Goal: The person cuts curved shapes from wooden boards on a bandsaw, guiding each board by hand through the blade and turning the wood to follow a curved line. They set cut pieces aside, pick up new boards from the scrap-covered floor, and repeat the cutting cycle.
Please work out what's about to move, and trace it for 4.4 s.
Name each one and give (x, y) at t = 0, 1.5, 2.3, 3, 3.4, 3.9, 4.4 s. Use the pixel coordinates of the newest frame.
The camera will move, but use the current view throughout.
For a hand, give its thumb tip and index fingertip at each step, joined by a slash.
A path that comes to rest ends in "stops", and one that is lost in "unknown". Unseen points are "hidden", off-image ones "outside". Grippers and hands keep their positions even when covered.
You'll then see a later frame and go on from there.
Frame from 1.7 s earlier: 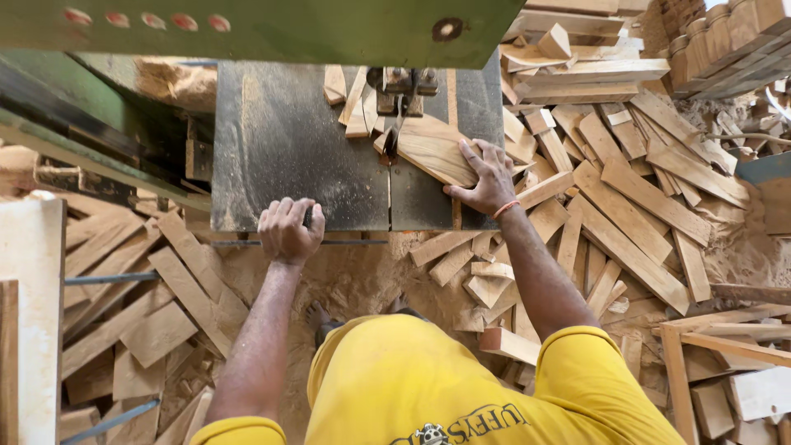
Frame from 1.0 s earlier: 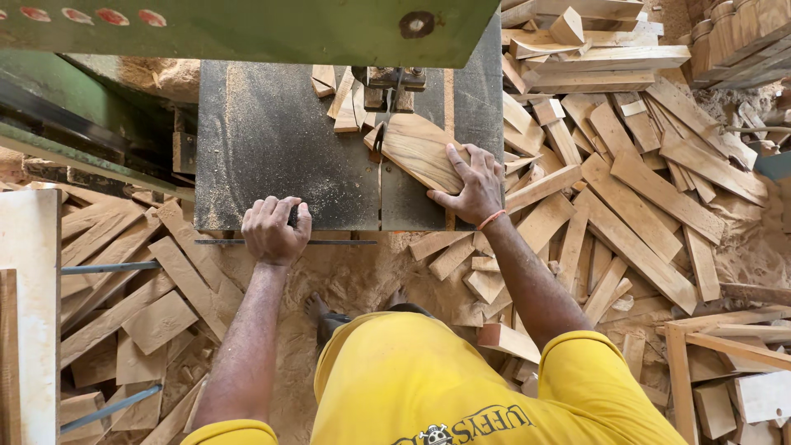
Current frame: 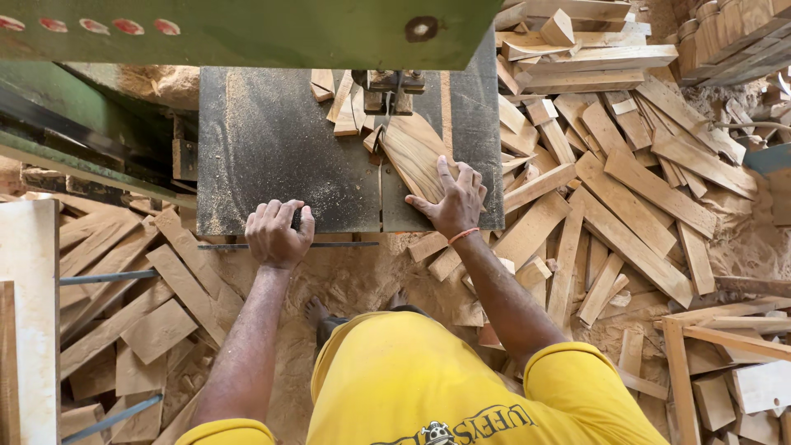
short curved wooden piece: (418, 158) (406, 169) (399, 173) (393, 174) (391, 171) (390, 169) (389, 163)
right hand: (405, 203)/(444, 159) (383, 217)/(427, 179) (380, 225)/(427, 187) (375, 227)/(416, 193) (372, 222)/(413, 190) (370, 221)/(409, 191) (368, 214)/(410, 184)

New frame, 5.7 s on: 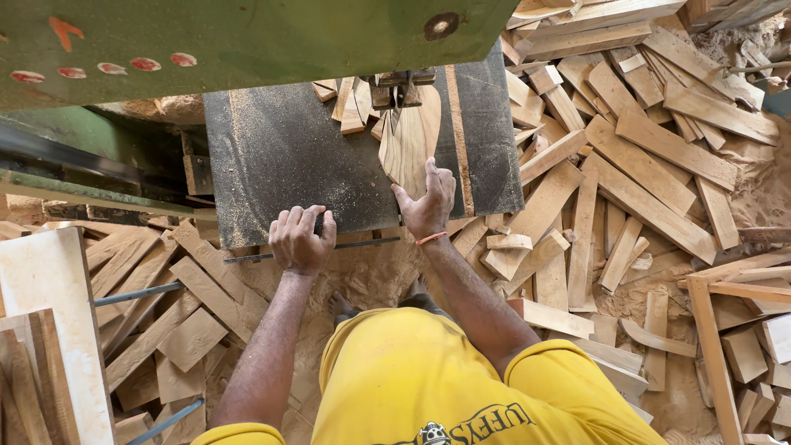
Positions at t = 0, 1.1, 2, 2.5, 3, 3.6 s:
short curved wooden piece: (412, 140) (405, 131) (408, 121) (410, 114) (410, 111) (411, 107)
right hand: (393, 189)/(433, 155) (393, 174)/(429, 138) (400, 166)/(429, 130) (409, 159)/(433, 127) (411, 151)/(429, 120) (412, 144)/(425, 114)

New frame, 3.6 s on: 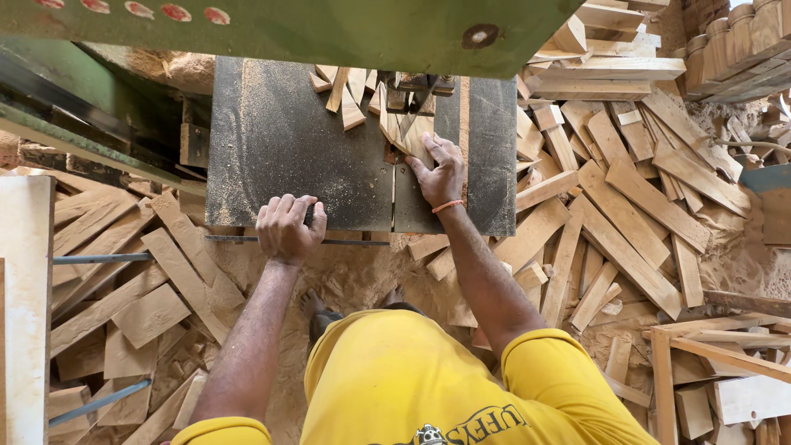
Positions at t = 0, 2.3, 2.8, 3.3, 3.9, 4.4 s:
short curved wooden piece: (412, 124) outside hidden hidden hidden hidden
right hand: (407, 160)/(424, 133) outside outside outside (343, 383)/(348, 377) (289, 326)/(297, 317)

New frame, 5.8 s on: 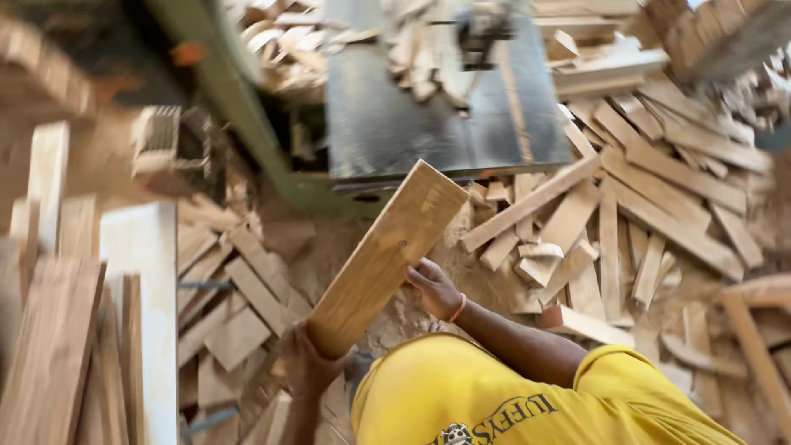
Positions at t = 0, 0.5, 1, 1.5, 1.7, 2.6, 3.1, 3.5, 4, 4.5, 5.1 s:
long rectangular wooden board: (387, 257) (550, 215) (540, 143) (546, 144) (549, 125) (539, 94) (534, 92) (529, 90) (524, 85) (518, 79) (518, 70)
left hand: (355, 345)/(307, 316) (425, 222)/(421, 205) (437, 172)/(430, 159) (455, 174)/(443, 158) (467, 170)/(452, 152) (473, 154)/(458, 140) (473, 148)/(455, 136) (469, 144)/(450, 131) (466, 133)/(447, 122) (463, 125)/(446, 113) (462, 114)/(445, 101)
right hand: (411, 269)/(395, 260) (512, 196)/(512, 189) (500, 137)/(500, 132) (510, 179)/(517, 133) (521, 163)/(518, 119) (521, 132)/(507, 86) (519, 129)/(505, 83) (515, 123)/(500, 73) (509, 119)/(495, 66) (505, 112)/(492, 59) (502, 102)/(489, 47)

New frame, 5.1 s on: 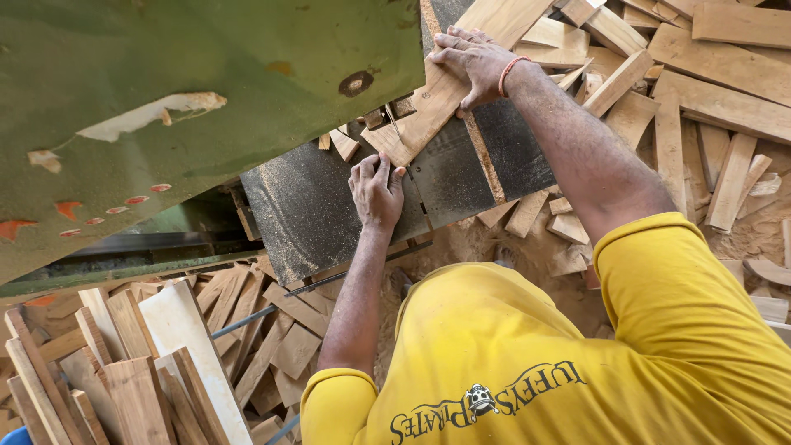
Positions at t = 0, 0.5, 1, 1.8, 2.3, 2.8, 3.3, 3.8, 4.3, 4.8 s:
long rectangular wooden board: (473, 53) (473, 33) (521, 102) (534, 145) (595, 174) (546, 142) (538, 96) (538, 89) (525, 93) (522, 86)
left hand: (406, 161)/(383, 146) (393, 136)/(374, 122) (402, 230)/(379, 211) (474, 253)/(457, 208) (438, 221)/(421, 203) (444, 214)/(431, 203) (447, 194)/(434, 180) (445, 188)/(432, 176) (440, 182)/(427, 172) (434, 173)/(422, 163)
right hand: (457, 119)/(418, 52) (451, 108)/(414, 35) (493, 175)/(458, 122) (584, 101)/(577, 107) (514, 168)/(514, 151) (507, 201)/(484, 133) (507, 164)/(473, 100) (504, 162)/(468, 97) (498, 159)/(463, 92) (492, 153)/(457, 84)

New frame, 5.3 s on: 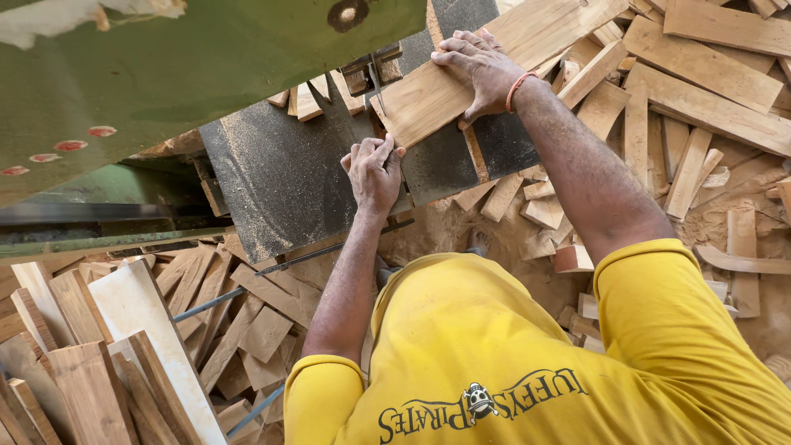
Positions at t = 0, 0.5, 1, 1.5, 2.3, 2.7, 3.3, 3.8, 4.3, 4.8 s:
long rectangular wooden board: (497, 63) (504, 62) (498, 56) (497, 51) (522, 50) (505, 181) (498, 197) (484, 217) (475, 209) (470, 207)
left hand: (405, 145)/(392, 133) (406, 152)/(394, 141) (399, 140)/(387, 129) (397, 126)/(381, 116) (429, 208)/(419, 214) (462, 223)/(454, 176) (478, 188)/(470, 157) (441, 190)/(410, 161) (438, 193)/(409, 166) (432, 191)/(405, 165)
right hand: (460, 132)/(427, 53) (462, 140)/(430, 61) (457, 131)/(423, 50) (452, 126)/(418, 42) (434, 101)/(442, 8) (446, 172)/(466, 119) (577, 250)/(576, 257) (547, 285)/(551, 255) (545, 284)/(549, 256) (539, 283)/(540, 254)

